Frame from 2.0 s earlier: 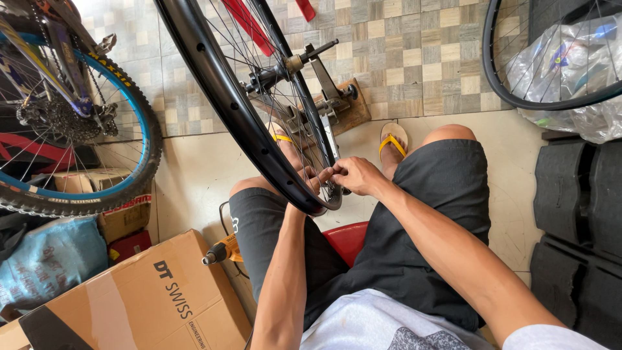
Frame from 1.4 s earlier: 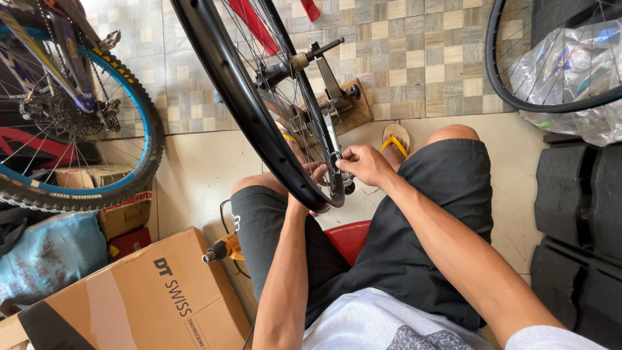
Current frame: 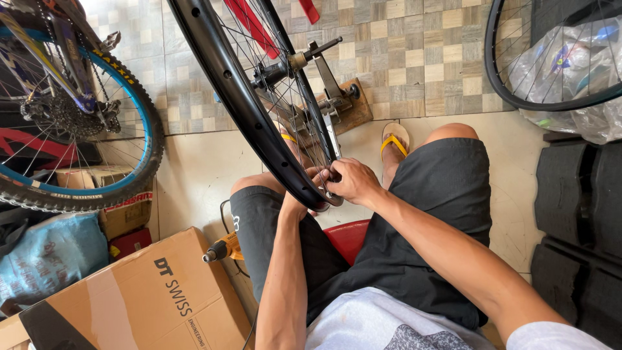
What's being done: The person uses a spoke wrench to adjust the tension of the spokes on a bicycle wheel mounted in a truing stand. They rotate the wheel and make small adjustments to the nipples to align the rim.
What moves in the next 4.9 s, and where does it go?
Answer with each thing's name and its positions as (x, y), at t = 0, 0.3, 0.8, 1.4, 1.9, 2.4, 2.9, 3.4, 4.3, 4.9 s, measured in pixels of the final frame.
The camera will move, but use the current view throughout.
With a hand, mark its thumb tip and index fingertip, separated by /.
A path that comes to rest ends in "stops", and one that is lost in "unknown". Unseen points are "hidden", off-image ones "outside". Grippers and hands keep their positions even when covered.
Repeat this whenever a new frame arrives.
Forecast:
small black spoke wrench: (333, 175) (336, 175) (339, 175) (337, 166) (337, 173) (339, 172) (341, 166) (339, 172) (343, 170) (340, 163)
left hand: (326, 170)/(329, 169) (327, 171)/(326, 174) (336, 166)/(318, 182) (326, 163)/(325, 162) (330, 169)/(328, 174) (329, 166)/(321, 177) (333, 168)/(329, 164) (329, 164)/(334, 162) (336, 167)/(321, 182) (311, 160)/(319, 159)
right hand: (328, 183)/(338, 178) (330, 187)/(334, 180) (334, 181)/(334, 179) (333, 175)/(341, 173) (331, 181)/(339, 179) (336, 180)/(337, 178) (339, 174)/(346, 172) (332, 179)/(342, 177) (339, 175)/(339, 172) (340, 168)/(344, 165)

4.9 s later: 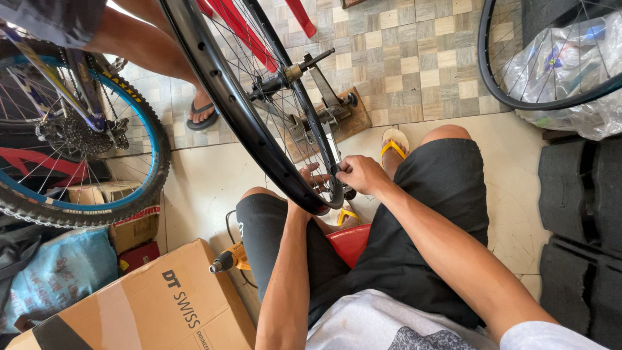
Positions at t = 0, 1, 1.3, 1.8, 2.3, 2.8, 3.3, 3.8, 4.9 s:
left hand: (310, 168)/(318, 167) (331, 173)/(333, 178) (334, 173)/(326, 182) (334, 171)/(331, 174) (314, 155)/(318, 163) (317, 161)/(321, 159) (330, 166)/(328, 166) (329, 167)/(327, 167) (333, 169)/(319, 183)
right hand: (337, 175)/(342, 172) (332, 183)/(340, 181) (335, 181)/(335, 175) (330, 189)/(335, 163) (331, 180)/(327, 165) (338, 162)/(338, 159) (339, 173)/(333, 171) (335, 178)/(332, 174) (337, 181)/(334, 177)

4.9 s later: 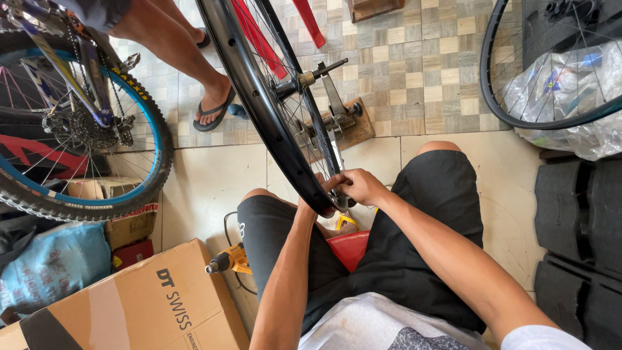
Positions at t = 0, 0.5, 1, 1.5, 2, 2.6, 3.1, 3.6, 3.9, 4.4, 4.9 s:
small black spoke wrench: (345, 182) (343, 175) (337, 185) (339, 182) (341, 183) (343, 182) (341, 176) (338, 180) (340, 180) (333, 174) (339, 177)
left hand: (336, 176)/(322, 190) (328, 174)/(326, 173) (331, 176)/(331, 184) (331, 176)/(330, 190) (335, 179)/(324, 188) (337, 179)/(324, 189) (332, 174)/(330, 172) (330, 175)/(334, 180) (334, 177)/(328, 187) (317, 164)/(319, 177) (330, 171)/(326, 170)
right hand: (339, 188)/(337, 185) (342, 180)/(347, 178) (336, 190)/(341, 189) (335, 189)/(340, 189) (335, 192)/(342, 190) (338, 190)/(332, 188) (341, 179)/(347, 177) (335, 186)/(339, 184) (336, 187)/(336, 183) (337, 177)/(334, 174) (340, 183)/(346, 181)

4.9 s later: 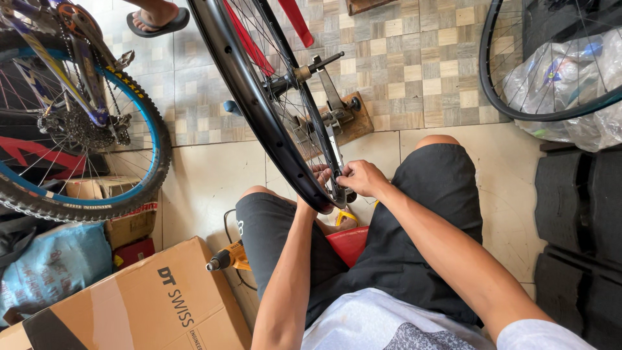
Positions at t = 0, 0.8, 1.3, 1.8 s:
left hand: (329, 170)/(326, 168) (330, 175)/(331, 184) (329, 167)/(320, 177) (329, 172)/(327, 172)

